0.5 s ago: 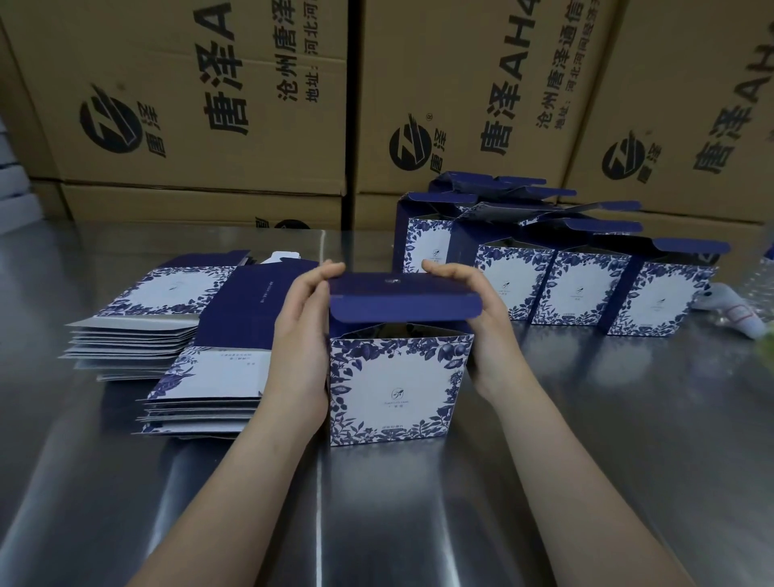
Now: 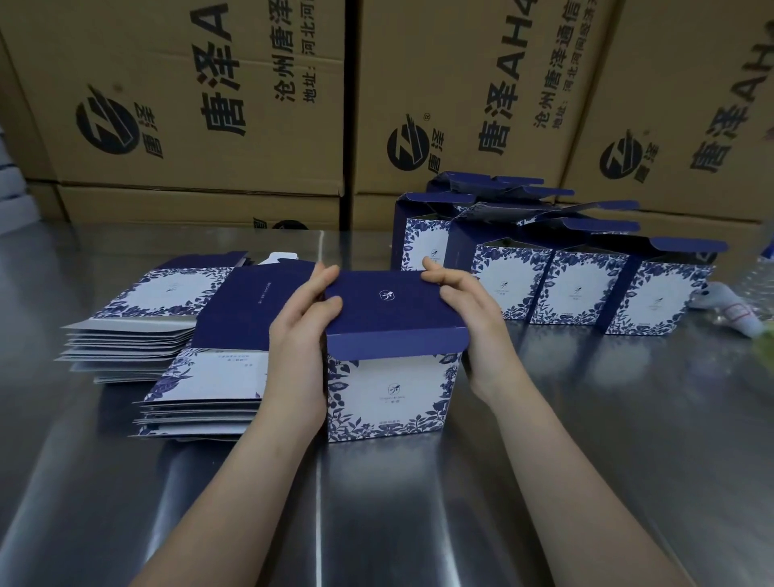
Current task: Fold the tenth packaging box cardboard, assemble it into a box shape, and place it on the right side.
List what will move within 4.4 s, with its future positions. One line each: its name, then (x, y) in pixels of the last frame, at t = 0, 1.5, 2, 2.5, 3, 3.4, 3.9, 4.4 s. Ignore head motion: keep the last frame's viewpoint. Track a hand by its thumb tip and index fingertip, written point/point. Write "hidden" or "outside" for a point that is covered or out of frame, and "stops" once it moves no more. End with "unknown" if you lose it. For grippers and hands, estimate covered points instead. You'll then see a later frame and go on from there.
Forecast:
navy and white floral packaging box: (393, 355) (378, 332) (380, 330) (380, 329) (380, 327) (381, 327) (377, 322) (398, 302)
left hand: (337, 298)/(346, 267) (372, 312)/(380, 296) (372, 308)/(381, 296) (353, 302)/(363, 290) (341, 294)/(356, 279) (329, 295)/(348, 279) (343, 299)/(334, 258) (353, 327)/(375, 313)
right hand: (437, 289)/(422, 281) (400, 314)/(400, 300) (400, 312)/(400, 299) (414, 305)/(408, 297) (423, 301)/(410, 293) (422, 304)/(415, 294) (390, 302)/(382, 296) (412, 284)/(410, 284)

